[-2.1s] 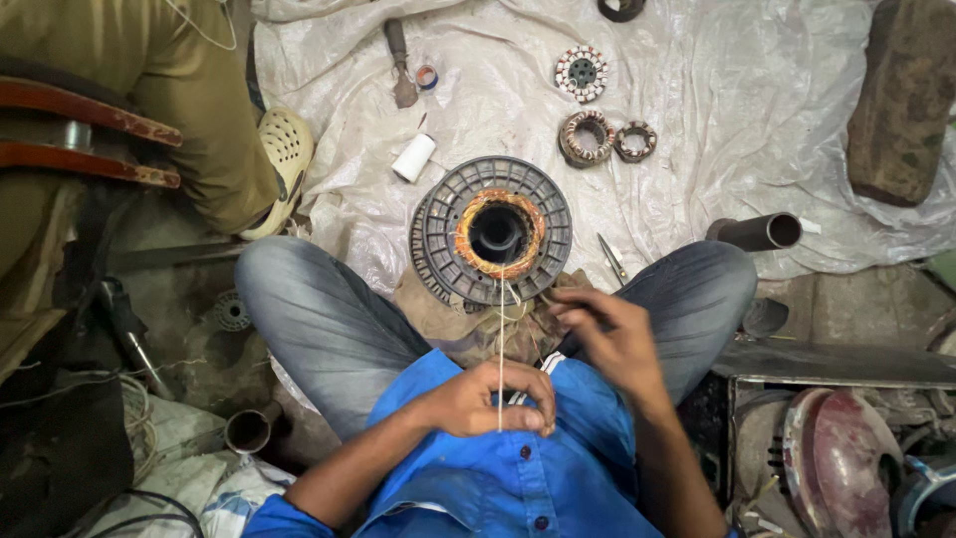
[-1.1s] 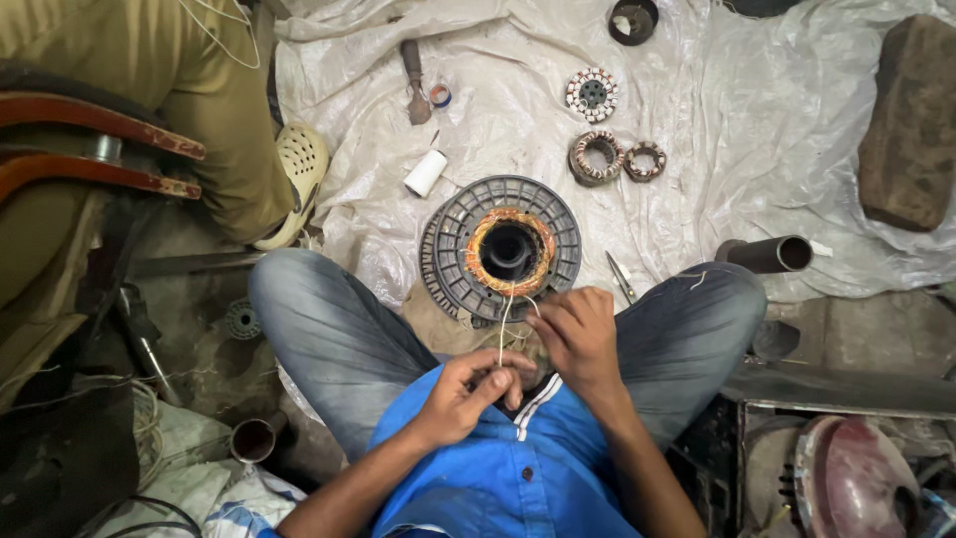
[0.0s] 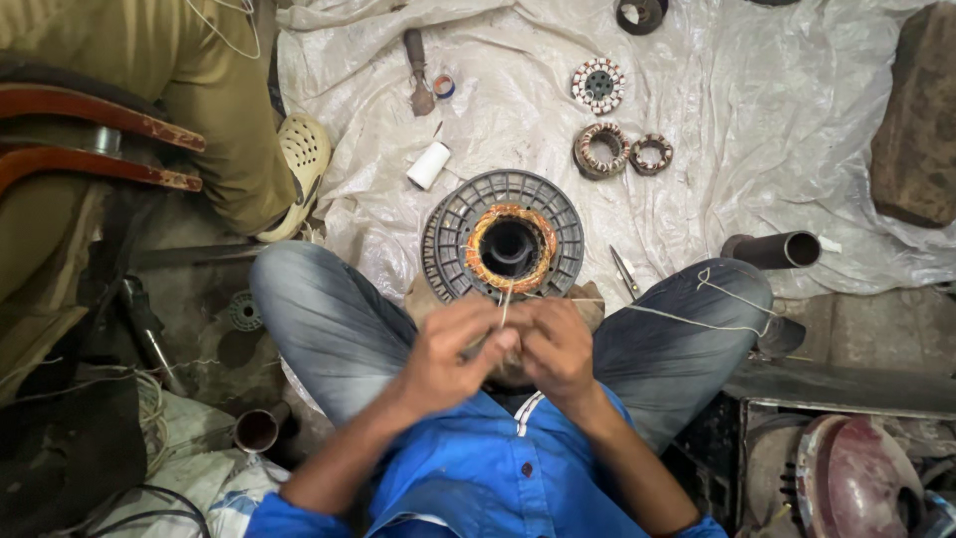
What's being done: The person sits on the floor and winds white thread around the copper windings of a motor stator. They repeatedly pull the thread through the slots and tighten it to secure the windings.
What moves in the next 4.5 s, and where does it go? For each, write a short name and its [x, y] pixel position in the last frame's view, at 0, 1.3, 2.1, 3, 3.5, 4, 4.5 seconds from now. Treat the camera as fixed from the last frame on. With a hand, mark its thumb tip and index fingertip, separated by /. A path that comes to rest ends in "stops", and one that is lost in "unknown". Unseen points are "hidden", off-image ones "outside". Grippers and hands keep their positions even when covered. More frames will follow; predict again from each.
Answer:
length of white thread: [597, 305] [565, 286] [574, 310] [569, 367] [546, 377] stops
left hand: [514, 336]/[518, 317] [508, 305]/[502, 278] [513, 306]/[504, 277] [510, 312]/[506, 276] [517, 315]/[509, 284] [505, 307]/[509, 271] [509, 397]/[498, 382]
right hand: [506, 330]/[506, 316] [511, 267]/[522, 264] [534, 313]/[546, 303] [510, 327]/[518, 317] [485, 379]/[497, 377] [482, 390]/[494, 380] [584, 384]/[590, 376]

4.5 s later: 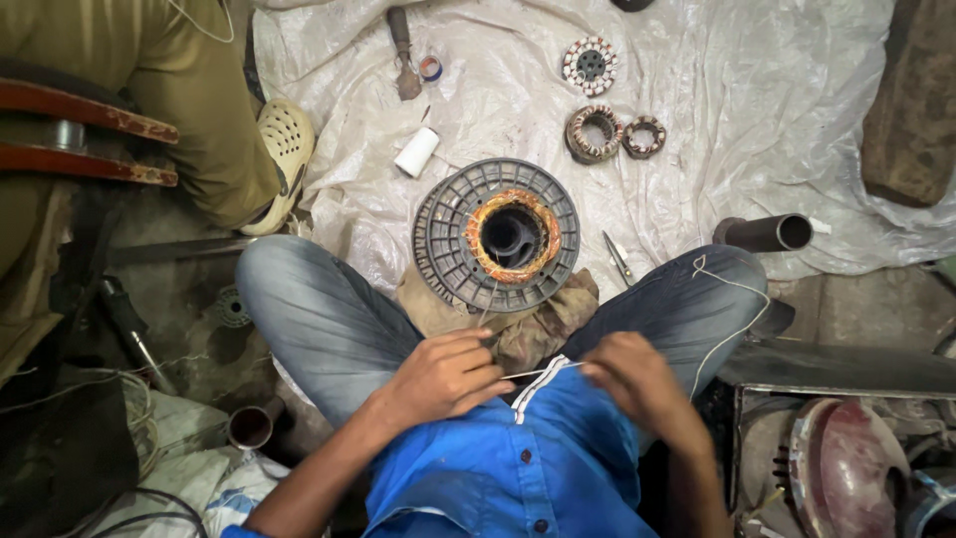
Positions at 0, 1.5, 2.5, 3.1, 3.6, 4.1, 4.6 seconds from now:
length of white thread: [550, 369] [614, 340] [552, 360] [547, 334] [545, 307] [552, 302] [558, 303]
left hand: [508, 389]/[496, 374] [475, 362]/[475, 336] [540, 369]/[534, 338] [537, 340]/[531, 335] [513, 295]/[495, 270] [539, 283]/[496, 237] [533, 292]/[515, 265]
right hand: [582, 373]/[588, 364] [814, 311]/[810, 286] [621, 324]/[614, 316] [560, 338]/[564, 324] [580, 315]/[591, 312] [592, 325]/[599, 322] [599, 324]/[607, 321]

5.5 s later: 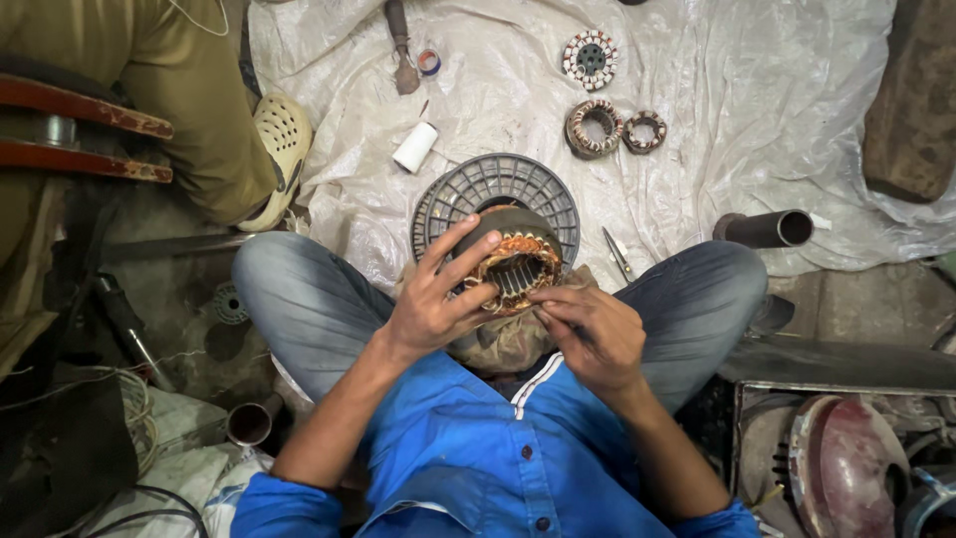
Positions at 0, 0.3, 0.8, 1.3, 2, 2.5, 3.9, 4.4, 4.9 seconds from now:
large copper-wound motor stator: [509, 262] [509, 262] [510, 260] [508, 260] [499, 222] [513, 222] [513, 222] [513, 222] [511, 231]
length of white thread: [527, 306] [527, 308] [527, 306] [529, 309] [504, 254] [528, 264] [636, 306] [509, 275] [584, 371]
left hand: [501, 309]/[489, 285] [500, 311]/[490, 285] [502, 308]/[490, 286] [501, 307]/[489, 285] [504, 287]/[491, 260] [498, 292]/[501, 280] [504, 289]/[516, 288] [492, 281]/[496, 275] [500, 280]/[492, 269]
right hand: [539, 309]/[551, 304] [542, 311]/[552, 306] [541, 312]/[553, 309] [538, 314]/[554, 311] [518, 262]/[514, 244] [554, 266]/[559, 252] [845, 356]/[839, 340] [531, 288]/[535, 279] [671, 458]/[661, 437]

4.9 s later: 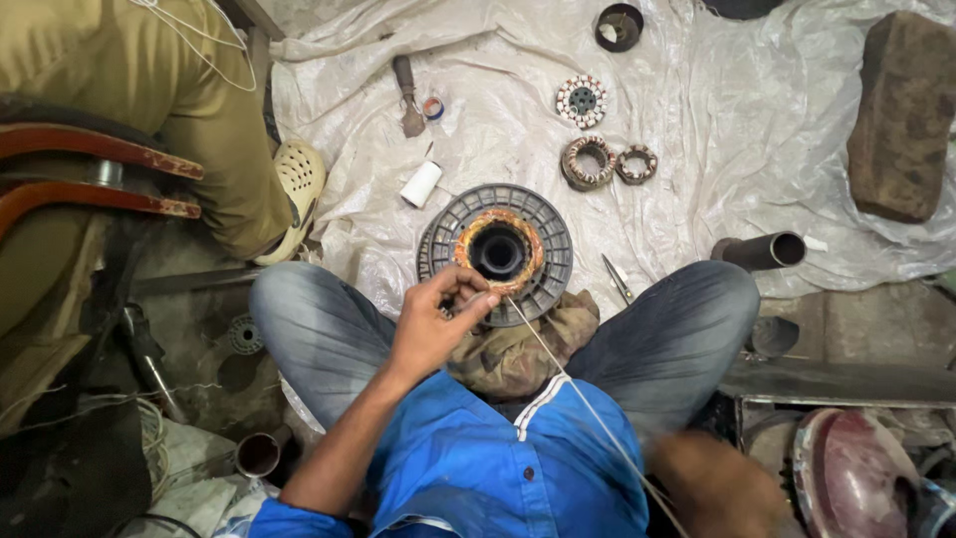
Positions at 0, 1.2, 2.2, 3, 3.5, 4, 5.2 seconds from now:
length of white thread: [574, 386] [528, 391] [516, 337] [524, 343] [529, 344] [521, 360] [520, 370]
left hand: [490, 299]/[482, 288] [490, 313]/[493, 280] stops
right hand: [664, 472]/[652, 450] [545, 418]/[521, 399] [508, 336]/[505, 328] [544, 346]/[531, 358] [522, 379]/[516, 386] [511, 419]/[515, 417] [505, 449]/[514, 432]

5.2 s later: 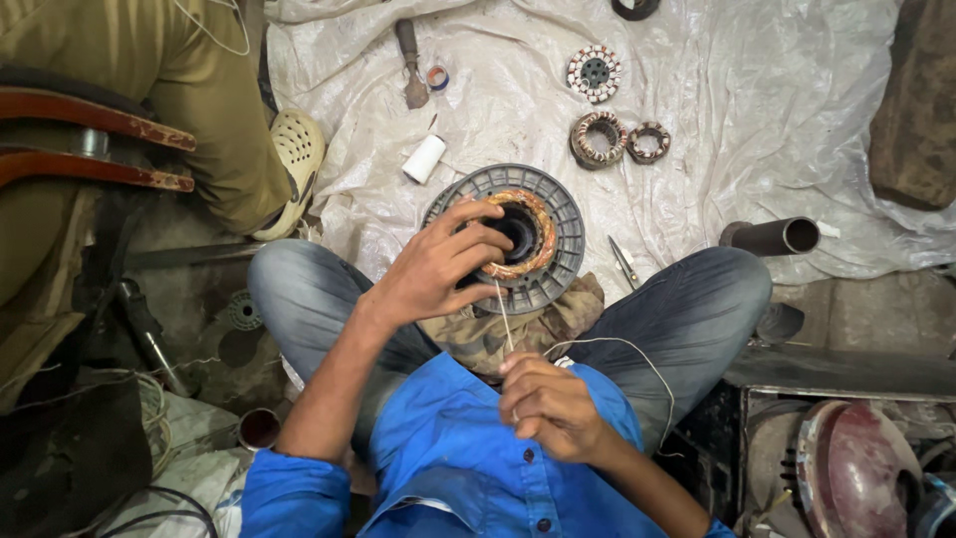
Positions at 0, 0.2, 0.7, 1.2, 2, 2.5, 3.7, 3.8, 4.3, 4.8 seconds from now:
length of white thread: [530, 357] [533, 351] [595, 341] [544, 311] [588, 334] [581, 382] [533, 338] [533, 334] [538, 325] [549, 292]
left hand: [497, 295]/[502, 257] [513, 353]/[526, 325] [514, 375]/[511, 357] [493, 343]/[488, 300] [477, 371]/[479, 359] [457, 392]/[440, 386] [512, 329]/[512, 319] [517, 332]/[517, 321] [522, 312]/[511, 307] [500, 294]/[492, 222]
right hand: [512, 437]/[521, 419] [530, 435]/[541, 411] [725, 313]/[714, 299] [701, 346]/[705, 289] [758, 302]/[758, 285] [710, 349]/[700, 339] [558, 346]/[556, 330] [556, 346]/[555, 328] [577, 318]/[585, 317] [590, 275]/[596, 271]

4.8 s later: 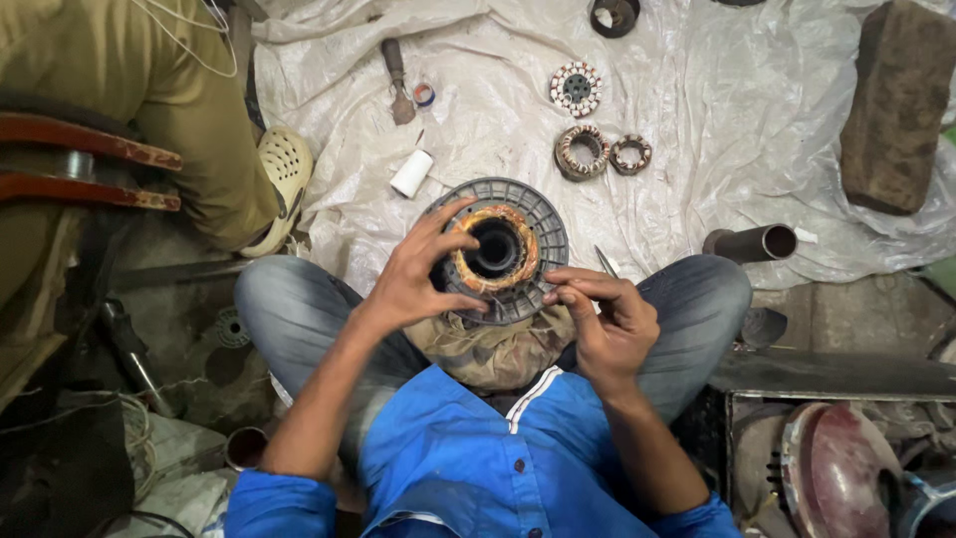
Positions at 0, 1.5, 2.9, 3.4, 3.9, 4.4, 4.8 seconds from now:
length of white thread: [530, 308] [490, 275] [475, 349] [484, 356] [626, 333] [635, 311] [636, 340]
left hand: [484, 311]/[473, 241] [481, 310]/[477, 267] [512, 403]/[519, 402] [520, 417]/[524, 418] [475, 337]/[499, 347] [527, 345]/[545, 323] [570, 369]/[590, 381]
right hand: [569, 291]/[574, 286] [502, 272]/[500, 260] [527, 351]/[527, 343] [496, 319]/[504, 301] [836, 420]/[815, 417] [877, 430]/[872, 425] [811, 403]/[814, 406]

